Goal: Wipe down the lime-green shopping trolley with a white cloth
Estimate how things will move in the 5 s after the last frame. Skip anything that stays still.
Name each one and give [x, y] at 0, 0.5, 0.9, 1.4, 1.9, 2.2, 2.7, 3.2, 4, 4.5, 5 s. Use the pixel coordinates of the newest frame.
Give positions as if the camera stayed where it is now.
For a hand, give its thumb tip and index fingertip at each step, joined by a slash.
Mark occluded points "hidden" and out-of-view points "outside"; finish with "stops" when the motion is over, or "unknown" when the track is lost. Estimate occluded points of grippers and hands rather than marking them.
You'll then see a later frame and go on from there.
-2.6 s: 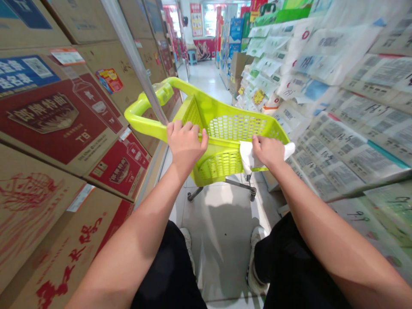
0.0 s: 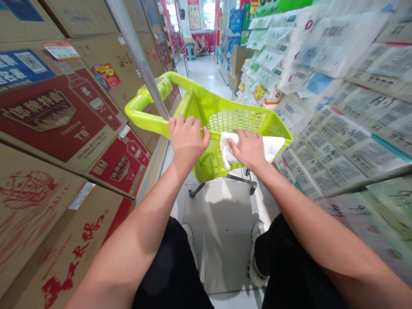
lime-green shopping trolley: [218, 125] [212, 125] [220, 124] [214, 123] [224, 124] [215, 123] [217, 124] [211, 125] [204, 125] [200, 128] [202, 126]
white cloth: [248, 149] [259, 151] [236, 147] [259, 150] [237, 146] [261, 149] [238, 149] [244, 150] [225, 171] [216, 175] [219, 168]
left hand: [205, 129]/[202, 134] [197, 130]/[195, 133] [208, 131]/[205, 135] [196, 126]/[193, 130] [214, 132]/[211, 134] [200, 126]/[197, 129] [202, 126]/[199, 128] [200, 125]/[192, 110] [199, 134]/[180, 120] unknown
right hand: [229, 140]/[235, 133] [255, 133]/[259, 142] [214, 141]/[218, 131] [254, 137]/[258, 144] [220, 142]/[221, 130] [255, 136]/[259, 144] [213, 141]/[218, 136] [229, 142]/[234, 141] [222, 166]/[221, 156] [218, 172]/[227, 165] [238, 162]/[233, 152]

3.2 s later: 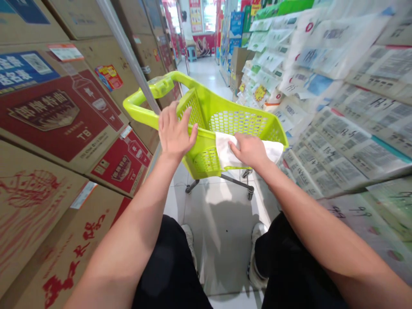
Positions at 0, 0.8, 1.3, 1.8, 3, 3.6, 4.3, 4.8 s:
lime-green shopping trolley: [212, 125] [206, 126] [201, 129] [204, 126] [220, 131] [222, 131] [226, 139] [228, 135]
white cloth: [245, 151] [226, 171] [217, 176] [220, 168] [193, 181] [221, 183] [250, 156] [238, 154]
left hand: [202, 126]/[194, 111] [200, 134]/[182, 121] unknown
right hand: [230, 143]/[235, 142] [223, 167]/[223, 157] [219, 172]/[228, 165] [239, 163]/[234, 153] [209, 181]/[219, 170] [246, 145]/[244, 142] [239, 156]/[245, 161] [224, 150]/[230, 154]

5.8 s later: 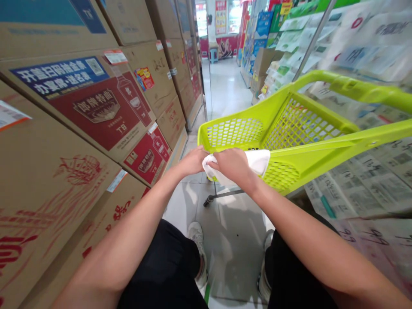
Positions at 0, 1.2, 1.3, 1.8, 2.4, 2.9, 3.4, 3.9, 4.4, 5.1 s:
lime-green shopping trolley: [270, 142] [270, 134] [267, 135] [268, 131] [265, 130] [262, 131] [260, 132] [262, 127] [273, 129] [279, 129]
white cloth: [237, 167] [247, 157] [265, 155] [255, 155] [279, 145] [305, 130] [309, 133] [250, 153] [256, 158] [269, 154]
left hand: [214, 165]/[208, 167] [216, 160]/[208, 159] [218, 160]/[207, 159] [220, 157]/[211, 155] [217, 154]/[208, 154] [214, 154]/[204, 155] [210, 155]/[201, 156] [215, 159]/[211, 151] [228, 170]/[228, 157] [230, 142]/[230, 154]
right hand: [208, 162]/[220, 161] [231, 155]/[238, 152] [250, 146]/[258, 150] [240, 162]/[241, 143] [262, 152]/[266, 134] [278, 144]/[288, 125] [289, 138]/[296, 120] [234, 157]/[239, 144] [236, 149]/[246, 153] [248, 154]/[249, 151]

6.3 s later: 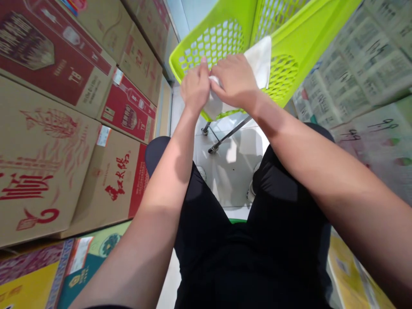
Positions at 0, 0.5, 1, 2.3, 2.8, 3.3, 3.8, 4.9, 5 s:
lime-green shopping trolley: [256, 45] [255, 29] [243, 9] [246, 12] [242, 16] [246, 15] [245, 12] [243, 16] [243, 16]
white cloth: [239, 77] [234, 73] [246, 64] [238, 65] [246, 65] [249, 64] [243, 70] [263, 54] [255, 59]
left hand: [205, 56]/[209, 79] [184, 43]/[203, 56] [211, 70]/[208, 62] [209, 74]/[210, 79] [216, 80]/[213, 85] [219, 80]/[215, 86] [210, 74]/[203, 53] [222, 79]/[213, 72] [224, 80]/[212, 67]
right hand: [205, 79]/[211, 80] [197, 73]/[211, 78] [217, 60]/[225, 68] [211, 72]/[215, 73] [218, 64]/[221, 73] [219, 64]/[222, 72] [215, 64]/[222, 74] [234, 48]/[238, 62] [223, 61]/[227, 71]

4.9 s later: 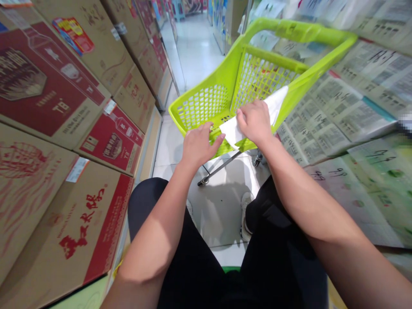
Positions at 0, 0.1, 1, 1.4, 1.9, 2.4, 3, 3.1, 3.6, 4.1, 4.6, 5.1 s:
white cloth: [254, 118] [248, 121] [251, 119] [243, 127] [247, 121] [249, 120] [257, 116] [262, 114] [264, 112] [265, 110] [263, 112] [257, 118]
left hand: [223, 133]/[214, 124] [225, 134]/[213, 121] [220, 127]/[213, 122] [223, 130]/[212, 123] [225, 134]/[215, 128] [222, 133]/[216, 129] [224, 136]/[217, 132] [225, 135]/[217, 131] [224, 134]/[215, 126] [224, 136]/[216, 130] [221, 137]/[212, 123] [219, 140]/[214, 132]
right hand: [233, 112]/[233, 118] [224, 120]/[225, 124] [227, 117]/[230, 123] [226, 123]/[224, 128] [226, 127]/[223, 130] [229, 118]/[229, 122] [237, 110]/[237, 118] [240, 108]/[239, 117] [243, 106]/[243, 116] [242, 106]/[242, 115] [240, 110]/[241, 118] [237, 113]/[237, 121]

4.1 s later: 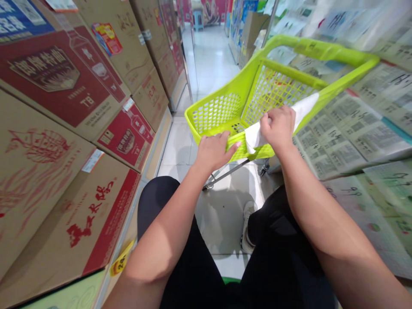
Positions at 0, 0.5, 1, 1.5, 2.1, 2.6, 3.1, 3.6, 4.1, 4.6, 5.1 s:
lime-green shopping trolley: [254, 106] [256, 105] [256, 105] [254, 105] [253, 106] [254, 105] [253, 106] [254, 105] [254, 105] [253, 106] [243, 111]
white cloth: [281, 121] [279, 123] [272, 128] [262, 132] [278, 124] [275, 124] [276, 124] [274, 126] [266, 133] [266, 127] [282, 126]
left hand: [239, 143]/[230, 136] [235, 144]/[227, 129] [232, 146]/[227, 138] [232, 146]/[226, 138] [231, 147]/[226, 127] [231, 147]/[227, 134] [232, 147]/[228, 140] [231, 147]/[228, 137] [228, 147]/[225, 139] [211, 147]/[215, 138] [213, 143]/[201, 129]
right hand: [259, 115]/[257, 124] [256, 119]/[255, 127] [253, 122]/[252, 129] [243, 129]/[242, 134] [254, 119]/[254, 127] [251, 120]/[250, 129] [250, 121]/[249, 129] [248, 121]/[248, 130] [241, 128]/[244, 135] [238, 136]/[236, 126] [264, 119]/[262, 119]

